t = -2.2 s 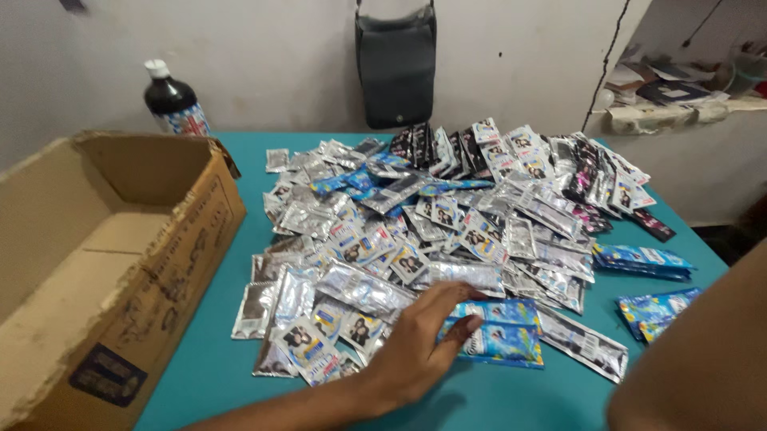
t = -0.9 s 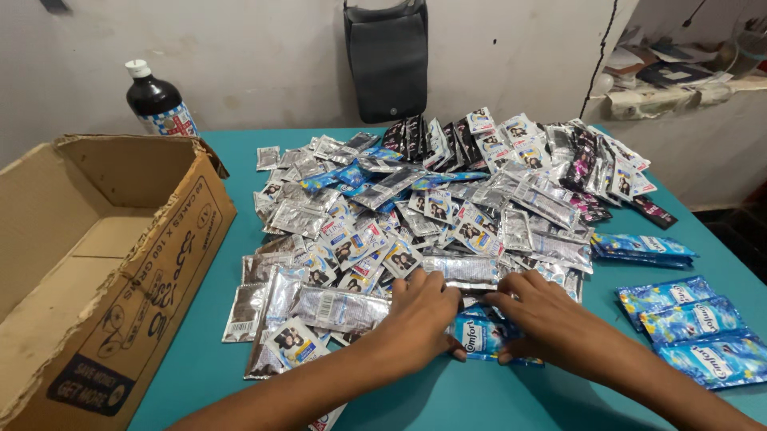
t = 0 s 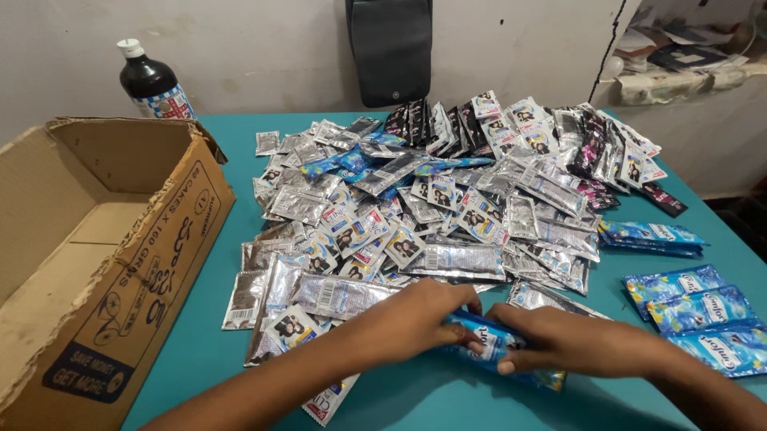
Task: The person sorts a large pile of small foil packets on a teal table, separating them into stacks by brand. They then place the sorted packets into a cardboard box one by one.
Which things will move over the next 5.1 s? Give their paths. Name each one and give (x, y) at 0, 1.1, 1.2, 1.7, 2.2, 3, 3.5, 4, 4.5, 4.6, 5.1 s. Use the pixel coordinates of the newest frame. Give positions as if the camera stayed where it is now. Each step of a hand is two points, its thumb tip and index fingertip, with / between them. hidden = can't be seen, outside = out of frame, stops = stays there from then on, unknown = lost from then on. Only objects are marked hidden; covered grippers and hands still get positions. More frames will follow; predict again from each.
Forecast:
pair of blue Comfort sachets: (503, 347) (513, 337) (515, 339) (515, 342) (516, 345) (508, 341) (509, 341) (556, 333) (563, 337) (563, 337) hidden
blue Comfort sachet with silver back: (557, 304) (557, 304) (563, 323) (557, 298) (521, 315) (504, 328) (509, 328) (556, 323) (566, 324) stops
blue Comfort sachet with silver back: (457, 260) (457, 260) (457, 260) (457, 260) (457, 260) (457, 260) (457, 260) (457, 260) (470, 265) (473, 267) (510, 305)
left hand: (470, 345)/(469, 315) (475, 353)/(492, 314) (474, 356)/(492, 319) (475, 357)/(490, 321) (484, 355)/(465, 273) (484, 359)/(488, 301) (498, 377)/(485, 298) (493, 357)/(470, 321) (433, 284)/(445, 272) (432, 275)/(448, 264) (495, 334)/(495, 283)
right hand: (494, 362)/(488, 330) (540, 331)/(524, 298) (553, 321)/(557, 307) (575, 312)/(577, 305) (530, 307)/(506, 283) (517, 373)/(483, 301) (529, 364)/(481, 303) (556, 365)/(530, 290) (516, 288)/(515, 258) (507, 285)/(505, 248) (548, 287)/(535, 263)

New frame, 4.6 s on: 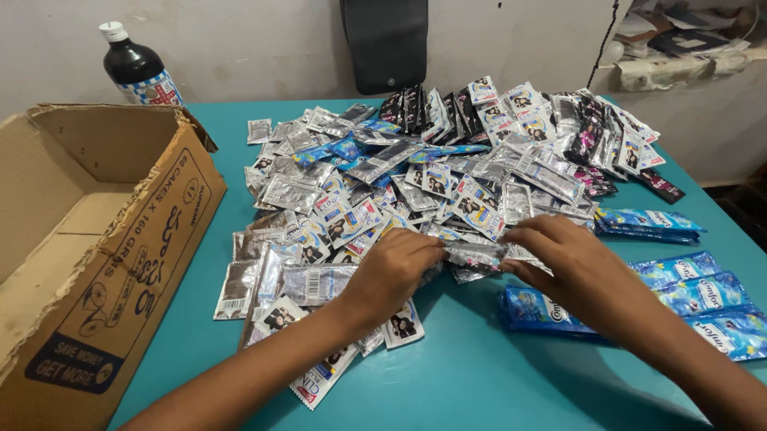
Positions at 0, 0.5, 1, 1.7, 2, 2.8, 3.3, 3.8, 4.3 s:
blue Comfort sachet with silver back: (467, 254) (505, 293) (535, 291) (553, 370) (553, 370) (553, 370) (553, 370) (553, 370) hidden
blue Comfort sachet with silver back: (324, 284) (324, 284) (324, 284) (324, 284) (354, 286) (447, 302) (496, 293) (547, 363) (559, 373)
left hand: (426, 263)/(442, 251) (489, 321)/(490, 270) (487, 339)/(494, 273) (429, 323)/(442, 303) (358, 284)/(366, 266) (442, 287)/(464, 263) (457, 328)/(479, 263) (490, 382)/(527, 331) (514, 384)/(540, 357)
right hand: (502, 272)/(500, 234) (544, 274)/(532, 249) (568, 242)/(560, 223) (552, 259)/(545, 242) (546, 262)/(537, 240) (507, 295)/(490, 265) (518, 278)/(500, 267) (558, 222)/(548, 195) (555, 232)/(551, 211)

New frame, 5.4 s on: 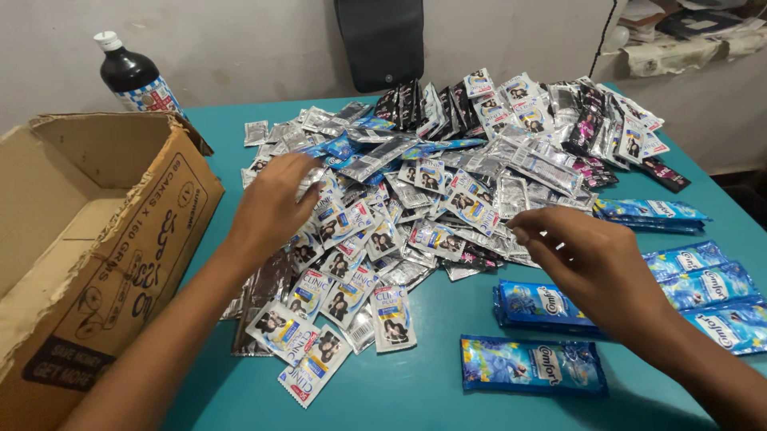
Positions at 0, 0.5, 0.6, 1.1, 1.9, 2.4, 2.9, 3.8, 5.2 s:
blue Comfort sachet with silver back: (378, 158) (382, 141) (381, 134) (472, 260) (520, 363) (529, 363) (532, 362) (532, 362) hidden
blue Comfort sachet with silver back: hidden hidden hidden (361, 162) (361, 162) (361, 162) (370, 159) (492, 251) (524, 360)
left hand: (317, 191)/(316, 169) (345, 153)/(359, 134) (337, 143)/(347, 122) (423, 254)/(443, 237) (474, 399)/(480, 329) (483, 407)/(482, 324) (374, 161)/(372, 144) (460, 209)/(478, 195) (493, 426)/(496, 303)
right hand: (525, 242)/(518, 223) (528, 243)/(521, 223) (526, 241)/(519, 219) (474, 309)/(484, 220) (549, 406)/(492, 344) (525, 359)/(508, 316) (528, 323)/(512, 284) (523, 297)/(503, 205) (552, 402)/(515, 326)

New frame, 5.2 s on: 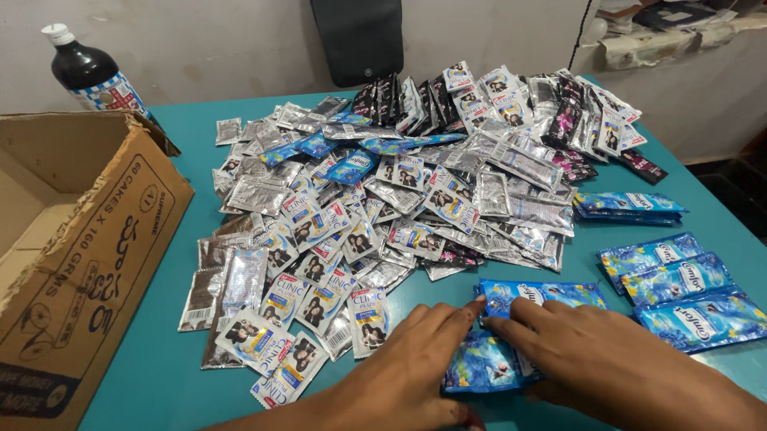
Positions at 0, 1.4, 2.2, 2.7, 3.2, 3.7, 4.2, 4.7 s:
blue Comfort sachet with silver back: (503, 362) (520, 374) (516, 371) (509, 377) stops
blue Comfort sachet with silver back: (352, 166) (352, 166) (352, 166) (350, 161) (347, 157) (372, 218) (500, 232) (535, 214)
left hand: outside/(475, 303) (476, 410)/(487, 336) (473, 414)/(479, 337) (388, 171)/(367, 153) (341, 177)/(329, 145) (362, 171)/(374, 150) (498, 196)/(504, 176) (491, 226)/(474, 193)
right hand: (535, 401)/(497, 324) (526, 349)/(502, 295) (557, 417)/(546, 338) (532, 380)/(548, 345) (523, 424)/(474, 311) (516, 293)/(504, 222) (498, 286)/(508, 179) (580, 259)/(544, 191)

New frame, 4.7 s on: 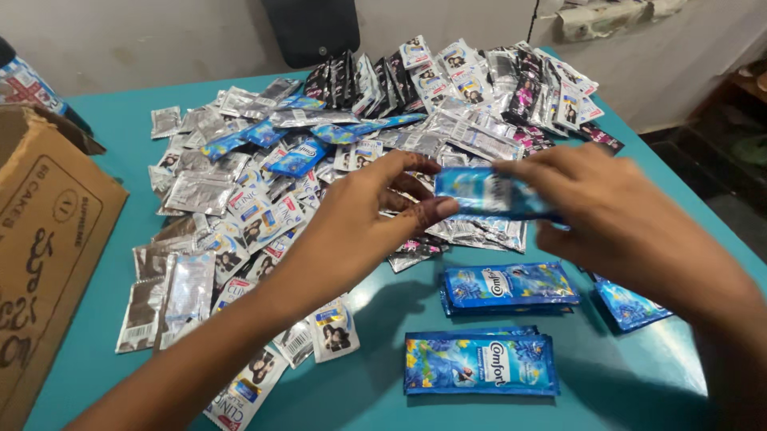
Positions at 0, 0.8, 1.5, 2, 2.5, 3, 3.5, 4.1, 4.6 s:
blue Comfort sachet with silver back: (497, 194) (593, 113) (755, 67) (761, 70) (766, 68) (761, 69) (757, 83) (764, 81) (765, 82)
strip of blue Comfort sachets: (630, 239) (630, 239) (662, 234) (634, 242) (634, 232) (652, 227) (647, 220) (645, 234) (645, 231)
left hand: (450, 211)/(433, 175) (542, 141)/(588, 152) (659, 245)/(640, 218) (640, 248)/(614, 213) (609, 213)/(613, 195) (621, 247)/(634, 221) (614, 238)/(627, 219) (618, 238)/(642, 215) (630, 253)/(639, 212)
right hand: (545, 236)/(507, 167) (581, 192)/(599, 70) (721, 92)/outside (727, 87)/outside (729, 83)/outside (727, 90)/outside (723, 95)/outside (729, 91)/outside (726, 92)/outside

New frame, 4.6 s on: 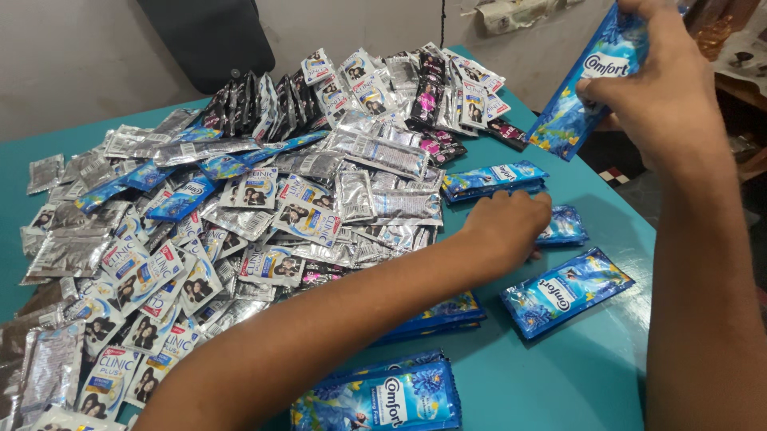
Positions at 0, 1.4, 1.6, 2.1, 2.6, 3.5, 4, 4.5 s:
blue Comfort sachet with silver back: (596, 78) (542, 217) (542, 219) (473, 251) stops
strip of blue Comfort sachets: (549, 227) (542, 242) (542, 242) (542, 242) hidden hidden hidden hidden
blue Comfort sachet with silver back: (50, 378) (50, 378) (50, 378) (50, 378) (50, 378) outside outside (10, 416)
left hand: (534, 254)/(536, 211) (495, 249)/(502, 220) (508, 254)/(507, 219) (441, 268)/(431, 220) outside outside outside outside
right hand: (583, 86)/(622, 11) (581, 199)/(565, 184) (575, 203)/(570, 187) (567, 173)/(570, 160) (506, 190)/(515, 175) outside (62, 427)/(51, 398) outside/(105, 381)

